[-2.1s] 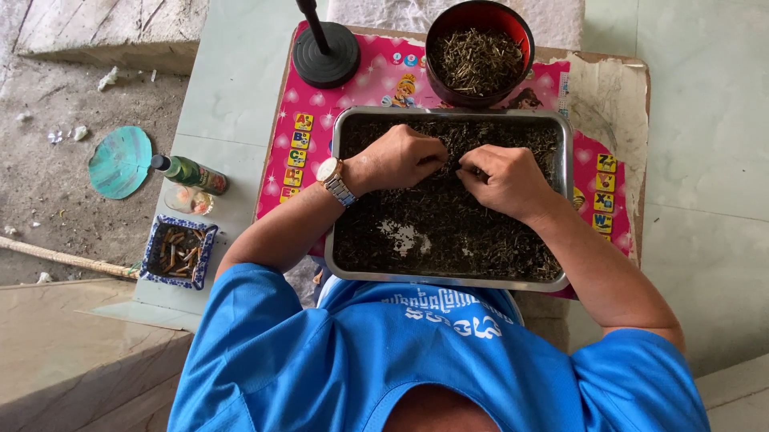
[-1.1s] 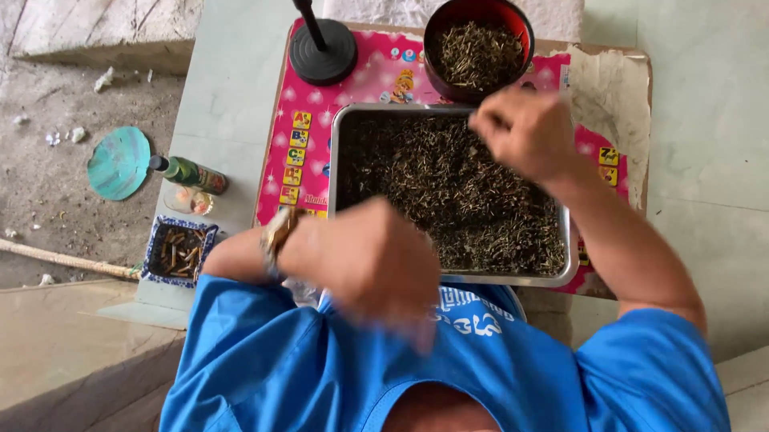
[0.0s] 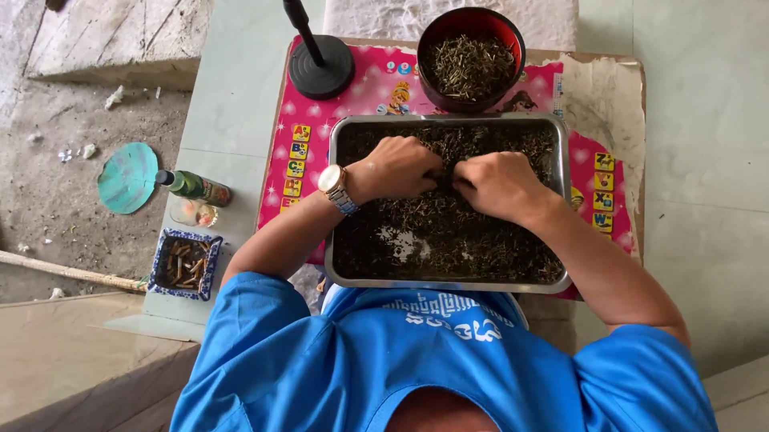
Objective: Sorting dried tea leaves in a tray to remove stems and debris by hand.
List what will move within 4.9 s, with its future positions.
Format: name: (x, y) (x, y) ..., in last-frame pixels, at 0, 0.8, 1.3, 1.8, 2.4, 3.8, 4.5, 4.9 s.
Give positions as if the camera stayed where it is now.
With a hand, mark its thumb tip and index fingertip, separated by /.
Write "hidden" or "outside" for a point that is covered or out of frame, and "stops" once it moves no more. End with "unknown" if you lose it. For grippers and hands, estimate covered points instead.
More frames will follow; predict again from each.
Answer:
left hand: (432, 180)/(430, 174) (438, 165)/(442, 168) (435, 161)/(435, 148) (424, 168)/(425, 164) (436, 173)/(433, 172) (443, 135)/(437, 140) (426, 165)/(424, 160) (436, 165)/(429, 163)
right hand: (457, 185)/(458, 176) (451, 157)/(464, 158) (448, 175)/(447, 162) (447, 185)/(458, 184) (448, 187)/(457, 180) (463, 157)/(459, 147) (452, 175)/(458, 170) (455, 163)/(450, 164)

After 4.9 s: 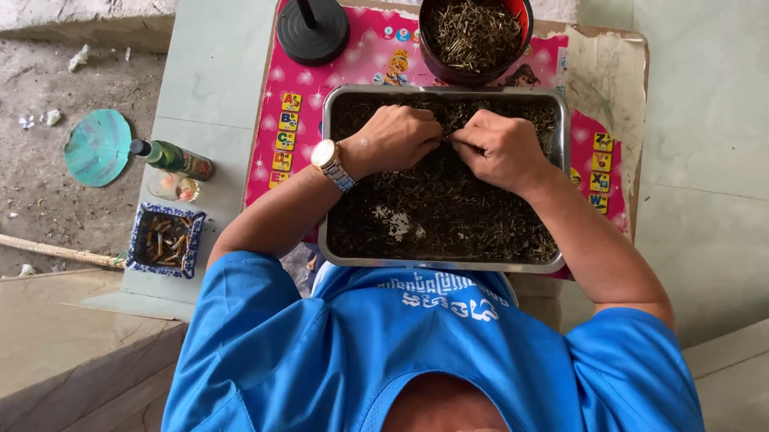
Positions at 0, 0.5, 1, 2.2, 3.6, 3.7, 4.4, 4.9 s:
left hand: (436, 142)/(429, 139) (442, 143)/(429, 139) (417, 141)/(418, 144) (430, 159)/(429, 153) (464, 47)/(461, 65) (464, 16)/(453, 40) (443, 171)/(455, 138) (440, 157)/(441, 154)
right hand: (456, 141)/(451, 141) (491, 29)/(487, 27) (447, 175)/(448, 152) (447, 177)/(455, 173) (456, 163)/(461, 165) (455, 163)/(458, 163) (478, 64)/(491, 16) (449, 173)/(463, 171)

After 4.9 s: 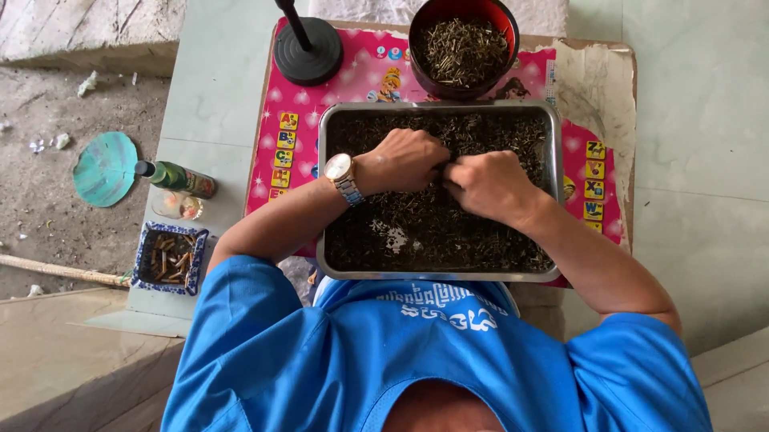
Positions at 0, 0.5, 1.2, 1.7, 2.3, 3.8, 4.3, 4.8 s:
left hand: (435, 169)/(435, 167) (436, 161)/(436, 157) (458, 112)/(453, 125) (459, 73)/(449, 82) (426, 167)/(426, 164) (456, 36)/(463, 40) (414, 136)/(418, 143) (425, 161)/(421, 154)
right hand: (443, 185)/(457, 183) (449, 175)/(457, 168) (442, 185)/(456, 187) (440, 178)/(448, 173) (452, 125)/(453, 105) (447, 199)/(453, 192) (438, 198)/(430, 177) (433, 195)/(442, 181)

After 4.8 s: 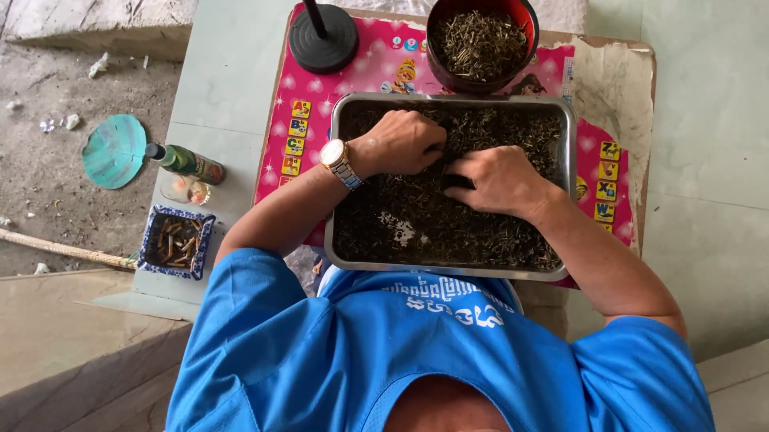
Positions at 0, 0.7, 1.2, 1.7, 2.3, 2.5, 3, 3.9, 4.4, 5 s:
left hand: (438, 155)/(434, 148) (464, 65)/(457, 70) (435, 140)/(439, 144) (404, 198)/(406, 155) (425, 168)/(436, 143) (446, 163)/(446, 155) (441, 127)/(440, 127) (438, 165)/(440, 158) (441, 162)/(441, 155) (442, 156)/(440, 146)
right hand: (444, 190)/(454, 176) (453, 181)/(457, 180) (490, 123)/(489, 146) (494, 174)/(497, 142) (466, 171)/(458, 139) (462, 162)/(463, 145) (468, 132)/(470, 127) (470, 176)/(471, 177) (466, 199)/(474, 177) (470, 192)/(464, 183)

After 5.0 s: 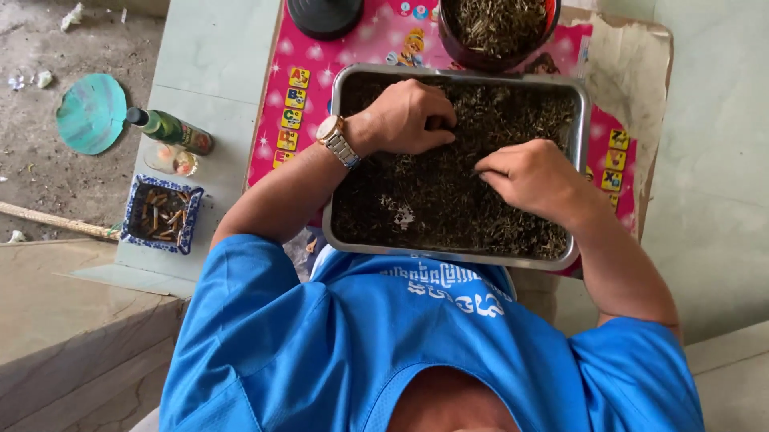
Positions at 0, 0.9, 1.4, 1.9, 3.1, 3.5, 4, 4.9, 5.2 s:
left hand: (453, 136)/(451, 125) (454, 136)/(452, 124) (454, 141)/(459, 121) (451, 138)/(444, 130) (444, 117)/(442, 116) (442, 118)/(443, 118) (448, 145)/(468, 113) (445, 127)/(441, 127) (456, 126)/(446, 123)

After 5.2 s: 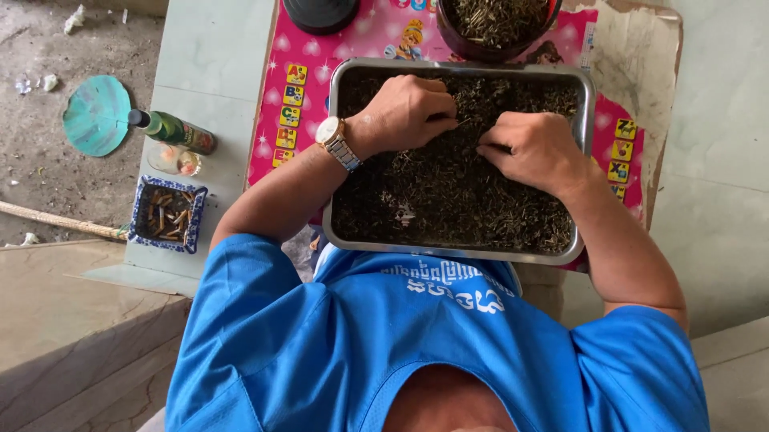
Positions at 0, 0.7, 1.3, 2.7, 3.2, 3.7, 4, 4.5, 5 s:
left hand: (455, 121)/(445, 117) (476, 10)/(464, 12) (433, 101)/(426, 98) (430, 133)/(429, 131) (431, 131)/(425, 129) (456, 51)/(454, 63) (460, 35)/(466, 43) (436, 147)/(446, 125) (455, 142)/(453, 133)
right hand: (479, 147)/(481, 143) (500, 24)/(524, 32) (469, 128)/(475, 115) (476, 139)/(474, 138) (481, 151)/(480, 129) (474, 147)/(485, 143) (479, 142)/(490, 135) (489, 74)/(495, 48) (474, 131)/(475, 122)

